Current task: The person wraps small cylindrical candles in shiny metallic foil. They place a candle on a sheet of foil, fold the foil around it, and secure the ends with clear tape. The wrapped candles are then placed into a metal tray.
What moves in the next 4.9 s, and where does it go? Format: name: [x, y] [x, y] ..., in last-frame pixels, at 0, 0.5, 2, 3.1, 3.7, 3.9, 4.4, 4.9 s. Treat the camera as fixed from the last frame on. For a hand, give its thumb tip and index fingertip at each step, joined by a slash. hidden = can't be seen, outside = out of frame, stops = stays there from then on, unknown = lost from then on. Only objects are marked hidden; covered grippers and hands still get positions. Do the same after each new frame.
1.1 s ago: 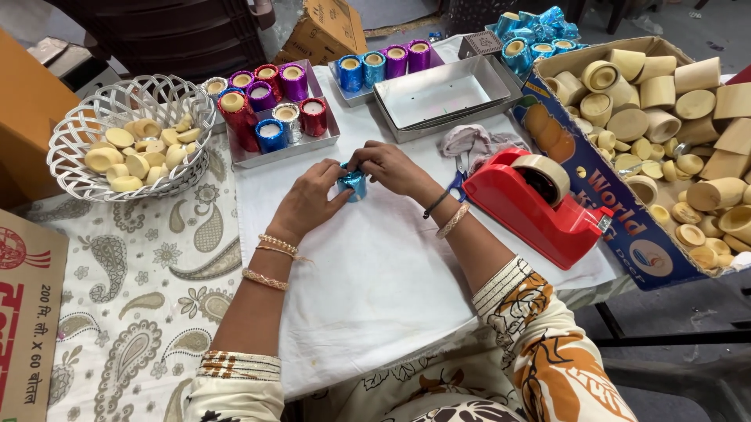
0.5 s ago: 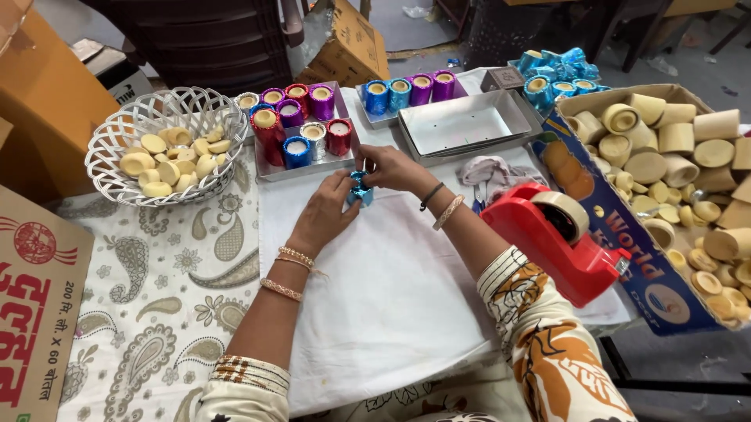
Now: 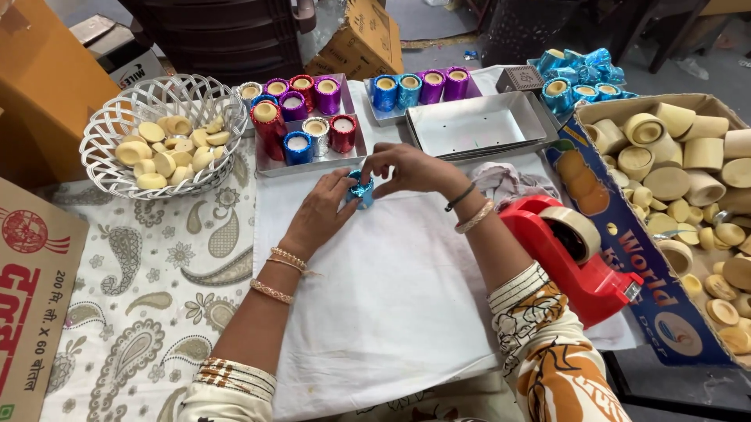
right hand: [371, 198]/[365, 183] [363, 197]/[370, 190] [362, 198]/[361, 179] [354, 191]/[349, 170] [354, 189]/[351, 169] [353, 186]/[350, 164] [365, 162]/[363, 162] [375, 202]/[369, 183]

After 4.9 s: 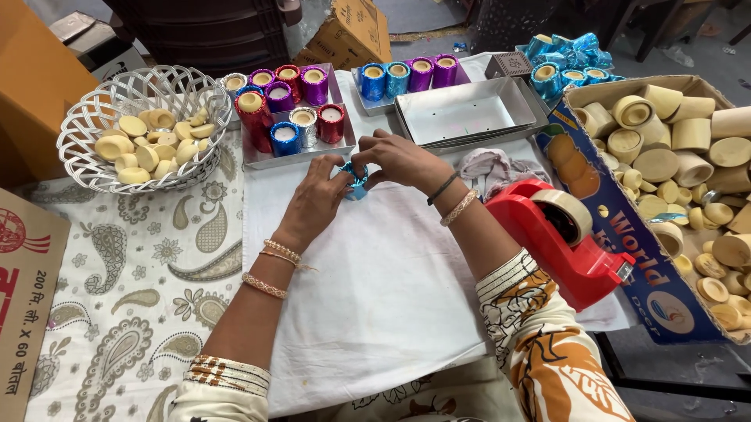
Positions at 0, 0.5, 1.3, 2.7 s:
right hand: [367, 194]/[361, 176] [351, 168]/[348, 158] [367, 189]/[357, 174] [368, 157]/[365, 149]

